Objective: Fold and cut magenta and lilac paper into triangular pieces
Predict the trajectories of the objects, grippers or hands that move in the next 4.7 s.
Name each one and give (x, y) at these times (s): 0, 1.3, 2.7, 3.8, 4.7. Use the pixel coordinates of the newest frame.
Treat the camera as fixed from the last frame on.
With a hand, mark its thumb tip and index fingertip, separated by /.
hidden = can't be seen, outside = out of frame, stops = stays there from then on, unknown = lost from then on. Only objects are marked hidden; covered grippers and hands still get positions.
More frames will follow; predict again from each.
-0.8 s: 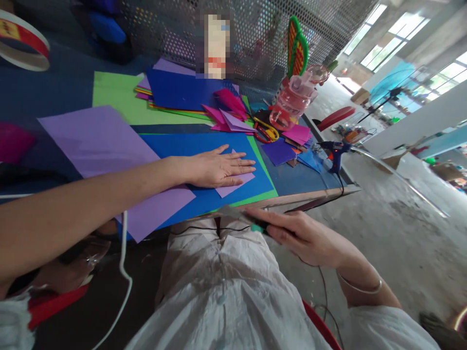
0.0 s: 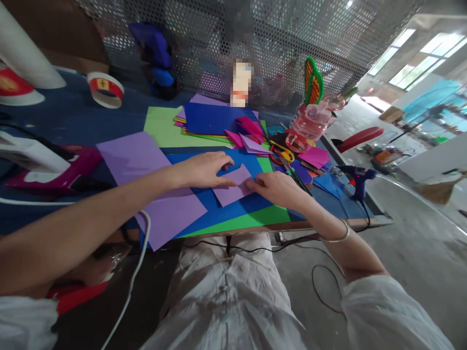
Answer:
small lilac paper square: (232, 187) (234, 163) (233, 145) (223, 136) (226, 143)
left hand: (235, 187)/(234, 170) (225, 149)/(219, 151) (225, 151)/(222, 140) (206, 122)/(206, 130) (209, 126)/(202, 137)
right hand: (249, 184)/(259, 193) (315, 135)/(321, 129) (240, 140)/(246, 154) (238, 148)/(246, 157) (241, 144)/(245, 148)

